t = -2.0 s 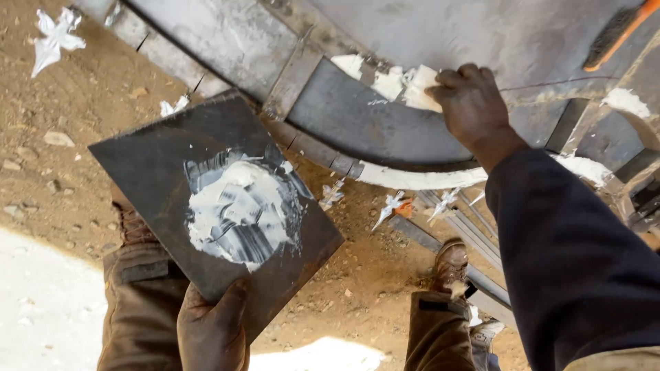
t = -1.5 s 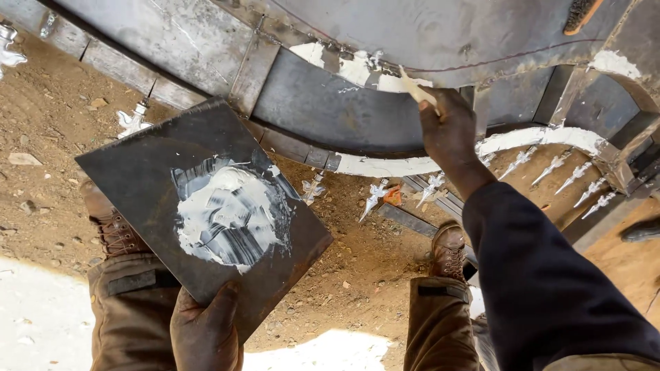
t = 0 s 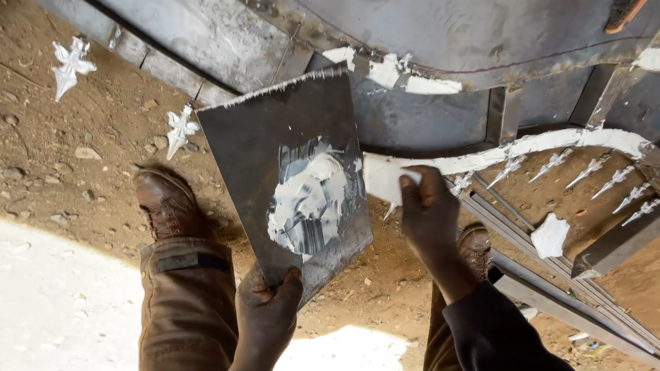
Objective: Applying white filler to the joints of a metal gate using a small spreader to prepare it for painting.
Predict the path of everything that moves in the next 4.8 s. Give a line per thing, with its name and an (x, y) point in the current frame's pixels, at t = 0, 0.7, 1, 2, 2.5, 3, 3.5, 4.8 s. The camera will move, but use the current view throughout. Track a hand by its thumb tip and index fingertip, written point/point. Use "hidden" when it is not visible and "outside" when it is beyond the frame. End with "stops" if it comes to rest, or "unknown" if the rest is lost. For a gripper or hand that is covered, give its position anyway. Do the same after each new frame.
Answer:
dark metal mixing plate with white filler: (289, 180) (285, 193) (284, 190) (305, 192) (298, 182) (304, 183) (277, 203) (280, 200)
small white plastic spreader: (390, 179) (372, 193) (368, 193) (388, 191) (411, 188) (392, 196) (442, 136) (440, 69)
left hand: (293, 274)/(286, 291) (293, 272)/(295, 262) (294, 273)/(298, 269) (304, 274)/(301, 250) (300, 273)/(294, 255) (302, 275)/(305, 275) (282, 266)/(273, 244) (283, 269)/(267, 242)
right hand: (404, 180)/(405, 175) (380, 207)/(381, 191) (379, 206)/(373, 191) (399, 187)/(394, 183) (426, 192)/(425, 195) (401, 201)/(407, 197) (441, 167)/(452, 135) (446, 69)/(456, 71)

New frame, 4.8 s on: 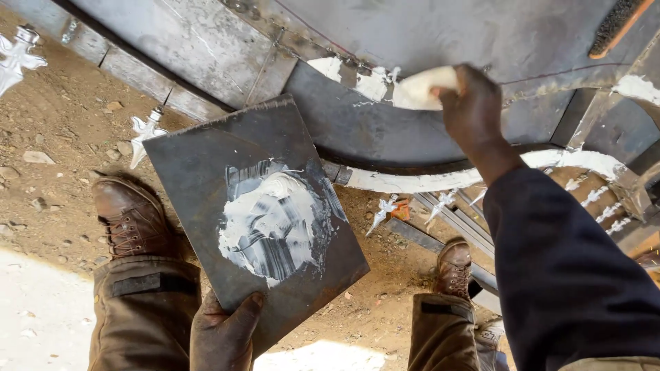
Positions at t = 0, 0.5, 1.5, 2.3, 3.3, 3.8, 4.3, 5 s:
dark metal mixing plate with white filler: (258, 218) (258, 217) (267, 228) (267, 225) (284, 137) (287, 160) outside (178, 191)
small white plastic spreader: (429, 87) (467, 104) (437, 129) (487, 126) (360, 17) (427, 279) outside (396, 332)
left hand: (258, 295)/(242, 263) (258, 295)/(250, 272) (265, 300)/(252, 272) (271, 297)/(268, 281) (282, 260)/(264, 269) (287, 256)/(286, 251) outside (125, 334)/(121, 285)
right hand: (435, 87)/(445, 90) (463, 109)/(473, 105) (436, 132)/(440, 129) (491, 129)/(493, 123) (347, 130)/outside (440, 289)/(442, 268) outside (411, 346)/(416, 309)

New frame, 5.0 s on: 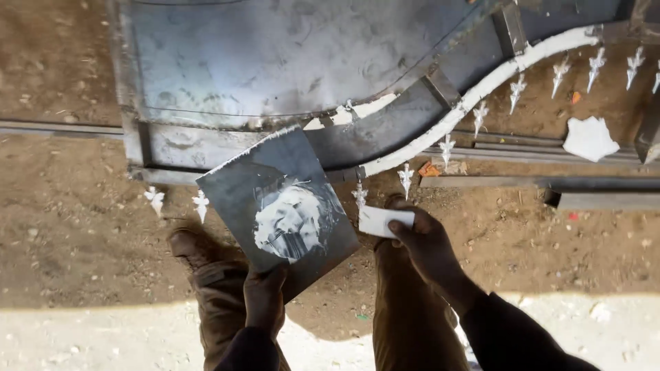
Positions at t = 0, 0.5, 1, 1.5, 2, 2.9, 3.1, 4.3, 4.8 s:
dark metal mixing plate with white filler: (280, 211) (288, 214) (285, 221) (297, 230) (266, 222) (261, 221) (260, 221) (254, 217) (249, 214)
small white plastic spreader: (386, 223) (328, 212) (301, 221) (308, 239) (359, 174) (371, 159) (353, 159) (341, 181) (348, 178)
left hand: (288, 267)/(279, 251) (270, 276)/(268, 278) (261, 272)/(262, 273) (273, 274)/(273, 278) (255, 269)/(254, 275) (252, 268)/(252, 274) (251, 269)/(250, 274) (246, 264)/(247, 269) (242, 263)/(243, 268)
right hand: (392, 224)/(394, 210) (330, 209)/(335, 210) (303, 219)/(308, 215) (313, 240)/(316, 236) (362, 182)/(359, 170) (373, 160)/(376, 157) (354, 161)/(356, 155) (336, 191)/(339, 180) (349, 183)/(351, 178)

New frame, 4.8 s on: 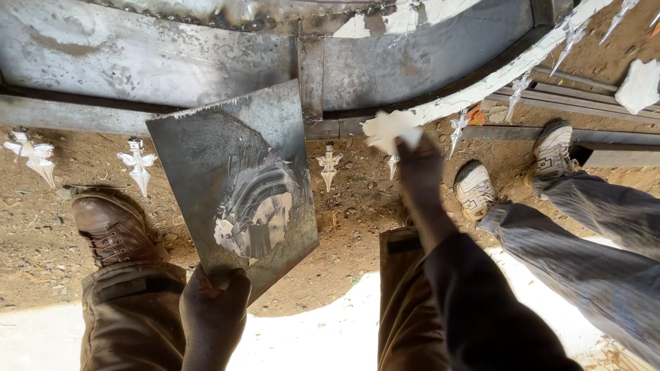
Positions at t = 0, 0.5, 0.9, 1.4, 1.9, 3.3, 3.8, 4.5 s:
dark metal mixing plate with white filler: (237, 191) (217, 191) (209, 184) (195, 181) (184, 185) (151, 183) (160, 183) (148, 185)
small white plastic spreader: (393, 131) (379, 100) (356, 133) (338, 131) (312, 151) (377, 143) (343, 152) (335, 134)
left hand: (237, 275)/(239, 281) (223, 283)/(223, 291) (217, 279)/(221, 281) (207, 281)/(209, 279) (194, 284)/(189, 290) (173, 289)/(172, 289) (175, 287)/(174, 282) (165, 293)/(165, 297)
right hand: (395, 139)/(397, 131) (379, 108)/(384, 107) (361, 134)/(358, 139) (331, 152)/(337, 128) (316, 165)/(316, 143) (377, 154)/(380, 142) (341, 175)/(345, 151) (336, 156)/(334, 132)

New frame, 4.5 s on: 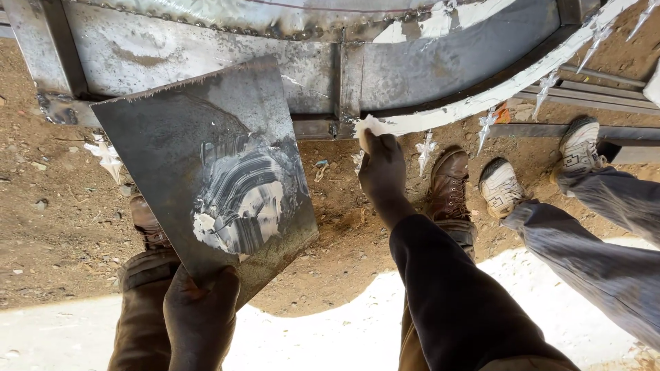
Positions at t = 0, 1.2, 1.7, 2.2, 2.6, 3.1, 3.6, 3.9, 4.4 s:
dark metal mixing plate with white filler: (211, 177) (216, 178) (215, 180) (226, 174) (239, 160) (238, 170) stops
small white plastic spreader: (368, 132) (378, 159) (374, 145) (421, 156) (491, 136) (465, 122) (484, 129) (443, 131) (460, 125)
left hand: (227, 274)/(227, 278) (229, 272)/(231, 268) (227, 274)/(230, 271) (241, 265)/(232, 251) (253, 254)/(251, 247) (251, 256)/(247, 250) (253, 261)/(247, 249) stops
right hand: (369, 153)/(368, 130) (382, 167)/(383, 151) (375, 166)/(374, 143) (420, 169)/(423, 160) (486, 146)/(488, 138) (454, 126)/(458, 120) (478, 139)/(483, 129) (434, 143)/(446, 127) (455, 138)/(464, 121)

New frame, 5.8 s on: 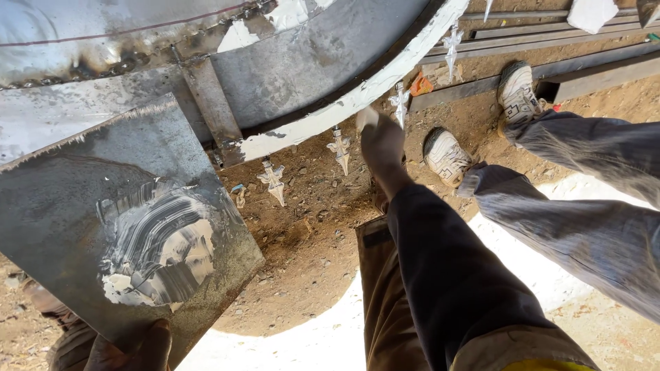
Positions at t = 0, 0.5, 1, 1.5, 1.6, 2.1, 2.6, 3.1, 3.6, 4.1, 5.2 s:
dark metal mixing plate with white filler: (119, 225) (109, 224) (101, 223) (102, 227) (98, 228) (43, 260) outside (69, 262) (71, 251) (112, 233) (131, 243)
small white plastic spreader: (367, 118) (394, 93) (370, 126) (343, 109) (327, 117) (328, 148) (256, 156) (205, 225) (216, 222) (139, 262) (224, 217)
left hand: (161, 326)/(155, 310) (158, 324)/(150, 313) (156, 323)/(143, 307) (153, 327)/(144, 313) (152, 329)/(142, 313) (142, 347)/(129, 341) outside/(85, 366) (128, 352)/(123, 353) (128, 341)/(128, 331) (155, 336)/(156, 328) (162, 342)/(162, 332)
right hand: (371, 124)/(369, 114) (391, 111)/(394, 88) (371, 131)/(371, 117) (340, 131)/(343, 102) (328, 138)/(327, 112) (330, 160)/(331, 155) (259, 173)/(253, 146) (216, 235)/(217, 217) (219, 227)/(223, 213) (139, 266)/(148, 257) (226, 236)/(236, 213)

